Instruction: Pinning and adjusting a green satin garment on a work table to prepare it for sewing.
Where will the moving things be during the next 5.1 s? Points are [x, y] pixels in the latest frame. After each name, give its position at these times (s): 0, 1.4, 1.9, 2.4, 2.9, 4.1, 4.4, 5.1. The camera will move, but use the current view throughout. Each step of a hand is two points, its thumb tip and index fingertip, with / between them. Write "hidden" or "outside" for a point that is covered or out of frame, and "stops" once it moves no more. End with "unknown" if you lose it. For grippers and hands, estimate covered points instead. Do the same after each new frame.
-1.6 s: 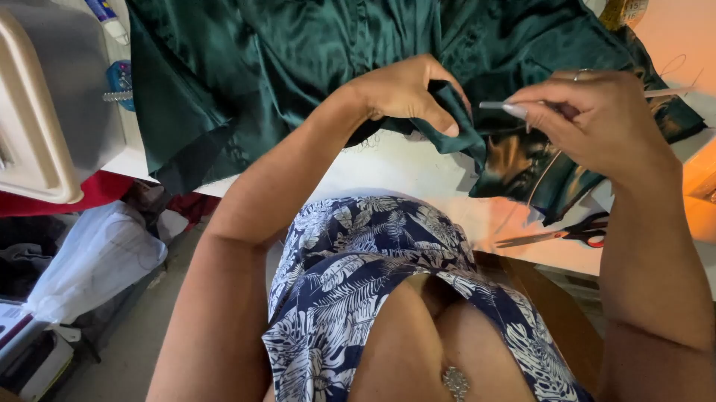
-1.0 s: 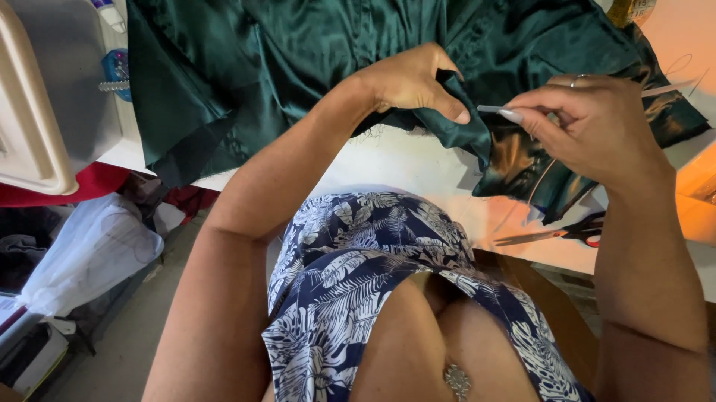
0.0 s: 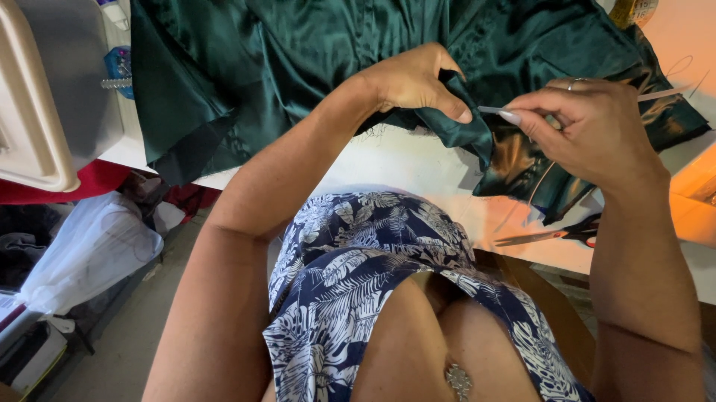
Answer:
green satin garment: [375, 39] [373, 41] [376, 41] [372, 39] [403, 47] [433, 71] [436, 66] [451, 59]
translucent plastic boning strip: [548, 111] [544, 113] [545, 106] [551, 104] [518, 188] [389, 226] [409, 198] [424, 181]
left hand: [469, 121]/[467, 111] [467, 123]/[463, 114] [473, 122]/[462, 116] [475, 122]/[453, 116] [448, 158]/[453, 150] [436, 149]/[428, 163] [436, 152]/[418, 163] [464, 145]/[436, 154]
right hand: [510, 118]/[510, 110] [506, 118]/[503, 115] [508, 119]/[503, 115] [572, 104]/[572, 98] [563, 208]/[551, 197] [398, 201]/[394, 216] [418, 178]/[412, 194] [425, 176]/[420, 190]

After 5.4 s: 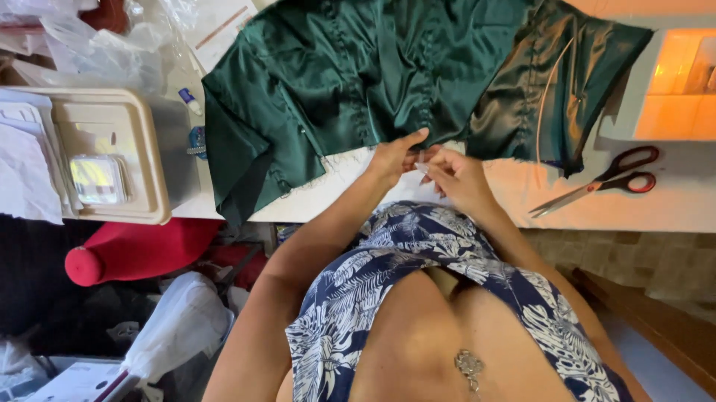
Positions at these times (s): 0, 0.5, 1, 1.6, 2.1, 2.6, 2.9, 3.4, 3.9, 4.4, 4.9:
green satin garment: [403, 73] [404, 67] [404, 66] [404, 57] [403, 53] [403, 51] [403, 51] [407, 51] [406, 46] [399, 46] [396, 41]
left hand: [430, 129]/[422, 142] [428, 133]/[417, 145] [423, 106]/[411, 121] [436, 96]/[413, 118] [436, 95]/[411, 118] [434, 97]/[413, 117] [438, 88]/[416, 103] [434, 96]/[414, 112] [433, 95]/[411, 112] [423, 97]/[410, 113] [427, 98]/[412, 113]
right hand: [427, 167]/[427, 169] [426, 147]/[445, 137] [427, 148]/[423, 159] [422, 143]/[416, 164] [426, 128]/[417, 150] [426, 117]/[427, 129] [425, 136]/[448, 130] [435, 129]/[434, 126] [424, 131]/[427, 122] [420, 132]/[423, 126] [424, 126]/[424, 123]

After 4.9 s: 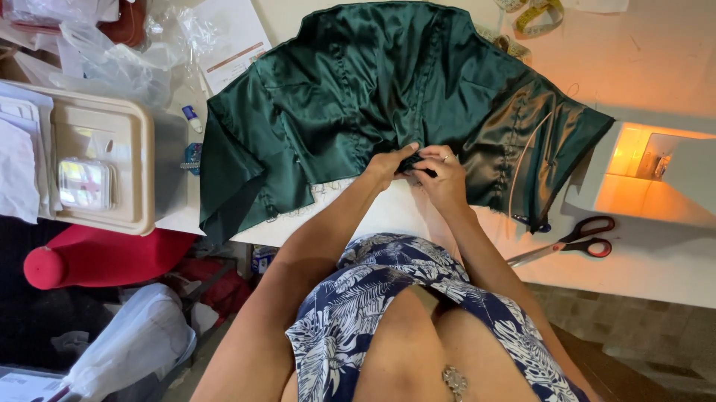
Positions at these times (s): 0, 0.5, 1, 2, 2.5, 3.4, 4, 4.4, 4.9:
green satin garment: [397, 92] [395, 90] [394, 91] [399, 91] [398, 89] [400, 102] [431, 96] [427, 101] [434, 104]
left hand: [419, 145]/[404, 155] [422, 143]/[413, 155] [421, 140]/[410, 152] [420, 134]/[401, 149] [418, 135]/[405, 150] [419, 151]/[411, 154] [431, 160]/[434, 169] [424, 168]/[426, 167] [436, 105]/[446, 69]
right hand: [414, 169]/[415, 167] [415, 163]/[416, 160] [415, 165]/[416, 164] [412, 160]/[424, 149] [409, 156]/[423, 144] [442, 15]/[452, 7] outside [519, 129]/[527, 122] [512, 170]/[528, 157]

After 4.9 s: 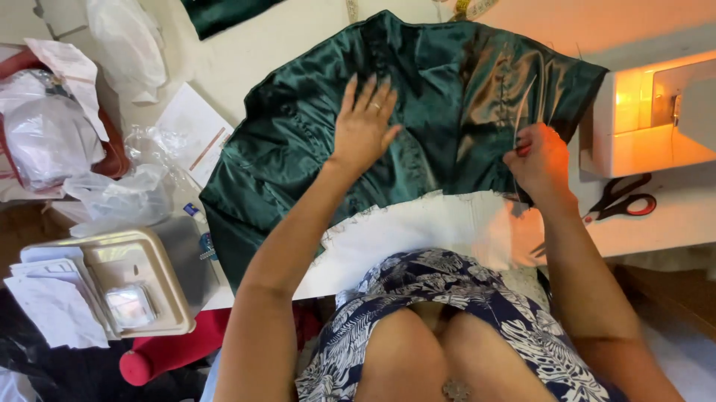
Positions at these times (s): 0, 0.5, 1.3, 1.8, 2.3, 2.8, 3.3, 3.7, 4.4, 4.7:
green satin garment: [397, 128] [395, 119] [387, 123] [397, 121] [399, 119] [412, 114] [417, 121] [413, 109] [402, 120] [405, 137]
translucent plastic boning strip: [519, 121] [522, 122] [547, 77] [565, 47] hidden hidden hidden hidden hidden [491, 63]
left hand: [401, 127]/[395, 92] [360, 64]/[333, 47] [352, 91]/[308, 71] [344, 88]/[337, 85] [353, 84]/[339, 77] [378, 78]/[386, 72] [430, 113]/[417, 65] [430, 114]/[416, 65] [428, 109]/[415, 62] [414, 126]/[418, 110]
right hand: [510, 155]/[522, 138] [530, 123]/[524, 123] [441, 66]/[441, 13] [475, 42]/[510, 45] [486, 41]/[522, 38] [486, 36]/[522, 30] [520, 16]/[550, 20] [512, 18]/outside [393, 23]/[405, 8] [440, 66]/[427, 54]

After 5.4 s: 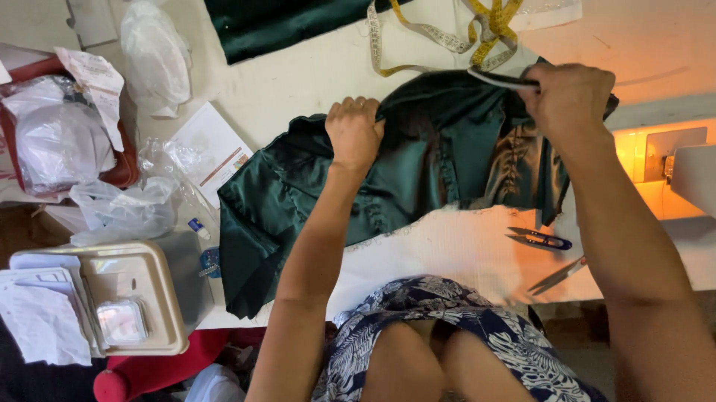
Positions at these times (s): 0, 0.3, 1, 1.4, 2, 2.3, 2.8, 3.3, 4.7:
green satin garment: [414, 162] [423, 146] [421, 148] [421, 141] [422, 146] [424, 144] [425, 153] [424, 159] [406, 178]
translucent plastic boning strip: [520, 82] [503, 90] [470, 107] [464, 106] [467, 111] [492, 103] [476, 91] [451, 104] [533, 115]
left hand: [380, 124]/[372, 117] [384, 101]/[365, 103] [385, 105]/[369, 103] [407, 92]/[400, 43] [409, 77]/[420, 57] [413, 77]/[416, 56] [420, 90]/[432, 67] [419, 61]/[412, 70] [303, 148]/[312, 131]
right hand: [538, 92]/[535, 98] [554, 59]/[580, 56] [422, 108]/[448, 91] [421, 98]/[451, 69] [419, 101]/[455, 68] [478, 123]/[469, 135] [449, 91]/[442, 81] [433, 106]/[427, 95] [524, 117]/[540, 130]

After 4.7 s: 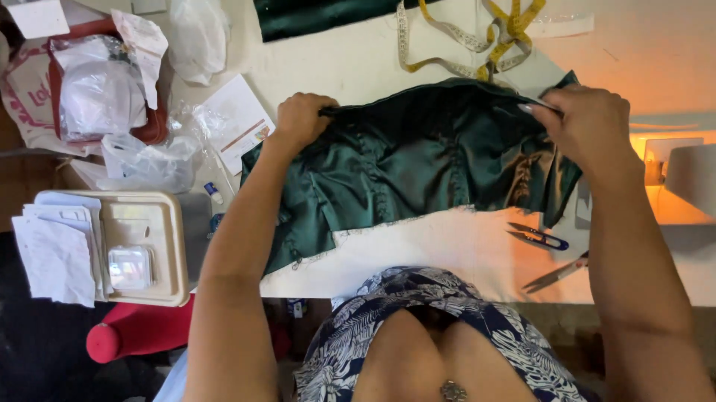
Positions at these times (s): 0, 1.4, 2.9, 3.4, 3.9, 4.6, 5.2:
green satin garment: [420, 156] [420, 388] [416, 379] [437, 381] [444, 229] [416, 173] [417, 178]
left hand: [327, 119]/[337, 105] outside outside outside [295, 231]/[278, 236] [308, 201]/[294, 185] [285, 206]/[276, 210]
right hand: [536, 106]/[550, 119] outside unknown

